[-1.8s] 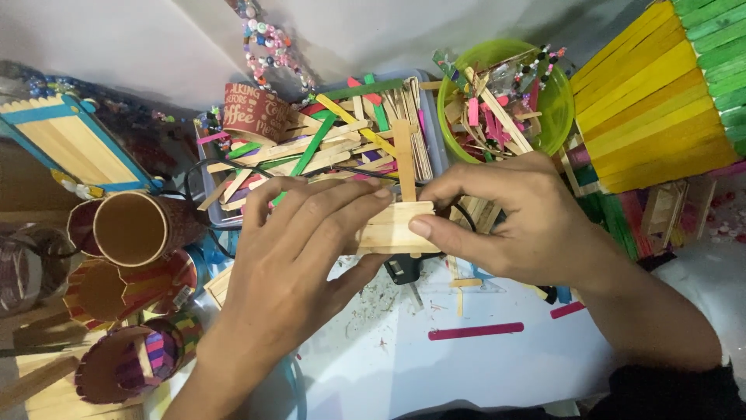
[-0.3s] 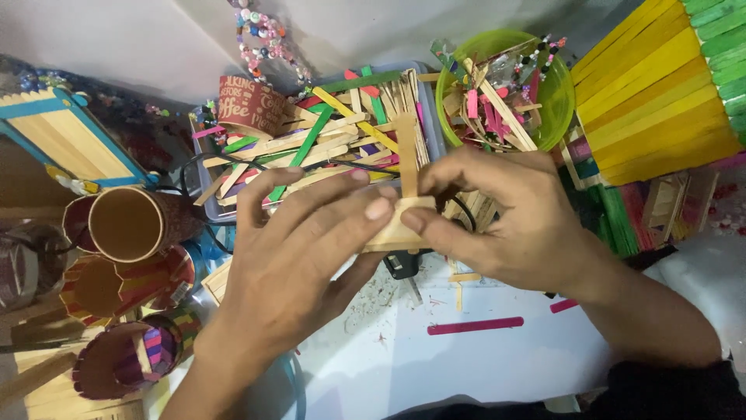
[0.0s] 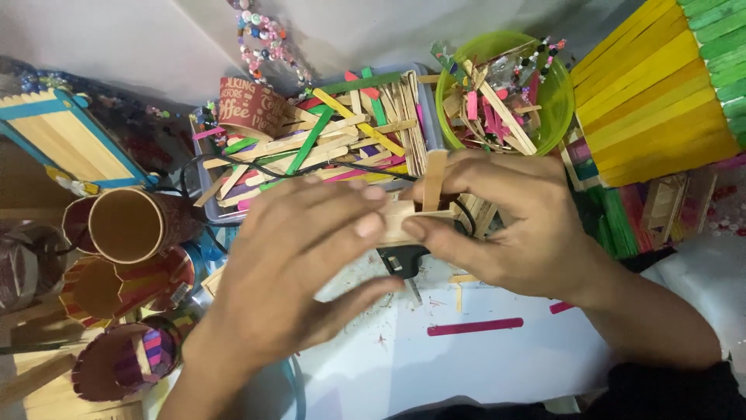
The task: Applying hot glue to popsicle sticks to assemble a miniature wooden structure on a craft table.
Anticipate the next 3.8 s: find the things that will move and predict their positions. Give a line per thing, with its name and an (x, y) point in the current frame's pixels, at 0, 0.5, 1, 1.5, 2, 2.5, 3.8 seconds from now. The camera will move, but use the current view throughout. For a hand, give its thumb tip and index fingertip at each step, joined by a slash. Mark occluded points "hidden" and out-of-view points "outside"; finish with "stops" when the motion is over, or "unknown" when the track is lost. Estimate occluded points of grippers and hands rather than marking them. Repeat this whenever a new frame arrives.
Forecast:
wooden popsicle-stick structure: (379, 229) (354, 242) (366, 251) (364, 251) (365, 260) (369, 266) (368, 256)
left hand: (403, 276)/(376, 227) (285, 222)/(285, 233) (375, 249)/(392, 231) (370, 253)/(381, 221) (376, 257)/(382, 238) (370, 262)/(375, 235) (375, 272)/(374, 240)
right hand: (407, 222)/(412, 202) (411, 227)/(415, 208) (401, 239)/(400, 217) (397, 242)/(399, 211) (398, 246)/(392, 221) (396, 253)/(398, 230) (399, 254)/(401, 225)

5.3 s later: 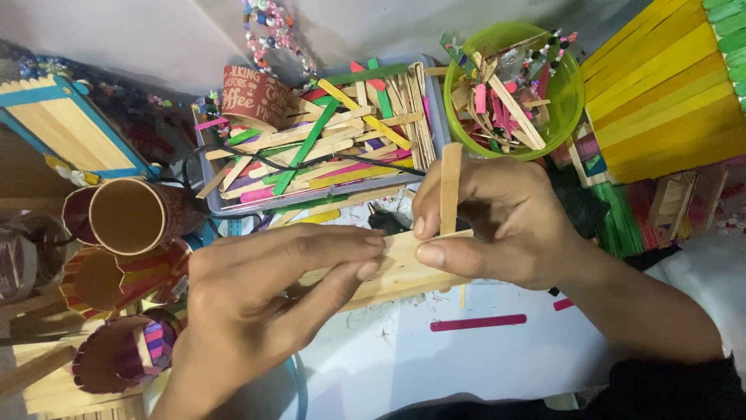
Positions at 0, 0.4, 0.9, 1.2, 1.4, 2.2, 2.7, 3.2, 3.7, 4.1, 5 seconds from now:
wooden popsicle-stick structure: (390, 268) (391, 270) (391, 253) (390, 257) (390, 256) (393, 250) (372, 239) (367, 215) (350, 209) (365, 222) (383, 237)
left hand: (367, 269)/(377, 253) (372, 275)/(381, 251) (397, 293)/(375, 204) (387, 294)/(376, 220) (388, 294)/(377, 218) (385, 272)/(381, 233) (373, 263)/(352, 224) (369, 258)/(360, 247) (359, 251)/(302, 166) (370, 249)/(333, 191) (377, 262)/(362, 233)
right hand: (423, 246)/(426, 235) (425, 247)/(429, 237) (432, 224)/(427, 202) (431, 229)/(430, 207) (431, 229)/(431, 209) (429, 233)/(428, 204) (412, 241)/(415, 214) (407, 238)/(409, 235) (441, 241)/(424, 240) (410, 265)/(426, 212) (401, 244)/(398, 182)

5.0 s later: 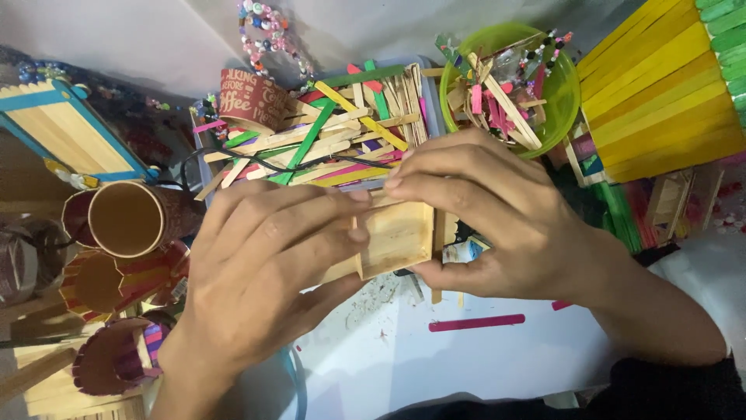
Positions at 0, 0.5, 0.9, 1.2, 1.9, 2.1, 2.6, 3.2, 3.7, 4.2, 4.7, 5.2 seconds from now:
wooden popsicle-stick structure: (379, 237) (371, 231) (373, 236) (375, 239) (358, 173) (363, 161) (390, 130) (395, 125) (415, 107) (415, 139) (403, 227) (392, 229)
left hand: (373, 262)/(358, 233) (376, 253)/(350, 188) (376, 254)/(355, 195) (380, 257)/(357, 198) (335, 221)/(284, 165) (344, 220)/(332, 192) (353, 214)/(337, 154) (361, 230)/(346, 173) (356, 237)/(344, 191) (357, 232)/(345, 174) (350, 254)/(357, 243) (339, 227)/(304, 169)
right hand: (396, 244)/(393, 182) (397, 233)/(396, 178) (387, 241)/(387, 186) (390, 245)/(388, 195) (425, 229)/(429, 142) (417, 227)/(431, 136) (414, 215)/(458, 101) (417, 205)/(450, 117) (420, 196)/(464, 97) (408, 240)/(461, 138) (442, 219)/(434, 171) (423, 226)/(419, 194)

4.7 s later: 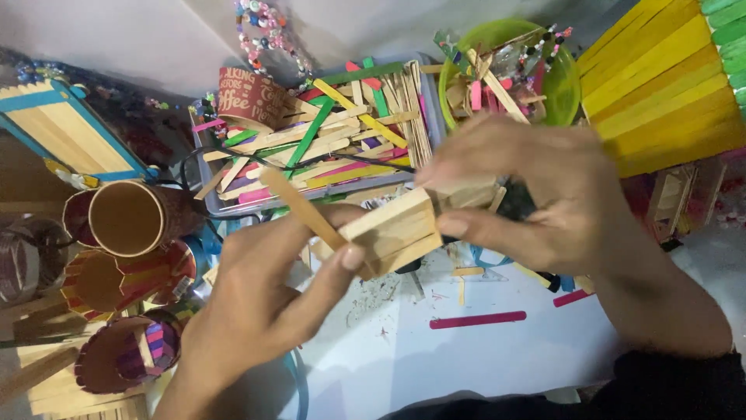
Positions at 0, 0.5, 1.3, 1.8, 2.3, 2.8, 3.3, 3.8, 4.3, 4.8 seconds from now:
wooden popsicle-stick structure: (402, 224) (391, 226) (394, 217) (394, 222) (395, 226) (387, 228) (381, 221) (381, 232) (385, 228) (366, 231)
left hand: (349, 251)/(357, 240) (338, 225)/(302, 167) (376, 265)/(346, 181) (379, 268)/(363, 190) (377, 269)/(371, 191) (377, 265)/(371, 194) (373, 275)/(352, 188) (372, 278)/(357, 193) (353, 269)/(342, 185) (352, 236)/(256, 149)
right hand: (441, 216)/(433, 168) (422, 223)/(418, 191) (400, 249)/(419, 162) (402, 243)/(408, 172) (397, 250)/(405, 181) (388, 253)/(398, 184) (386, 252)/(399, 174) (386, 243)/(398, 181) (390, 246)/(409, 185) (419, 256)/(362, 220)

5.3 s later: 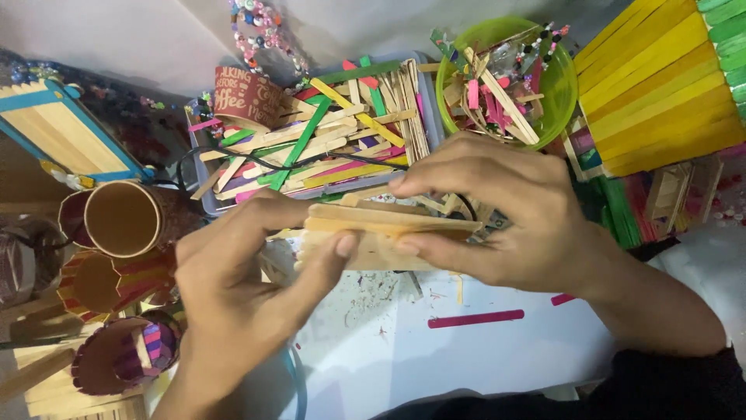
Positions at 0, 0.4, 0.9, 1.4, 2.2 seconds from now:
wooden popsicle-stick structure: (387, 233) (387, 234) (392, 231) (373, 247) (397, 217)
pale yellow craft knife: hidden hidden (521, 276) (521, 276) (659, 291)
left hand: (349, 235)/(321, 222) (366, 236)/(344, 225) (346, 219)/(333, 206) (344, 220)/(331, 219) (349, 189)/(341, 178)
right hand: (399, 241)/(403, 189) (398, 215)/(403, 209) (441, 177)/(435, 177) (522, 271)/(529, 261) (686, 321)/(657, 269)

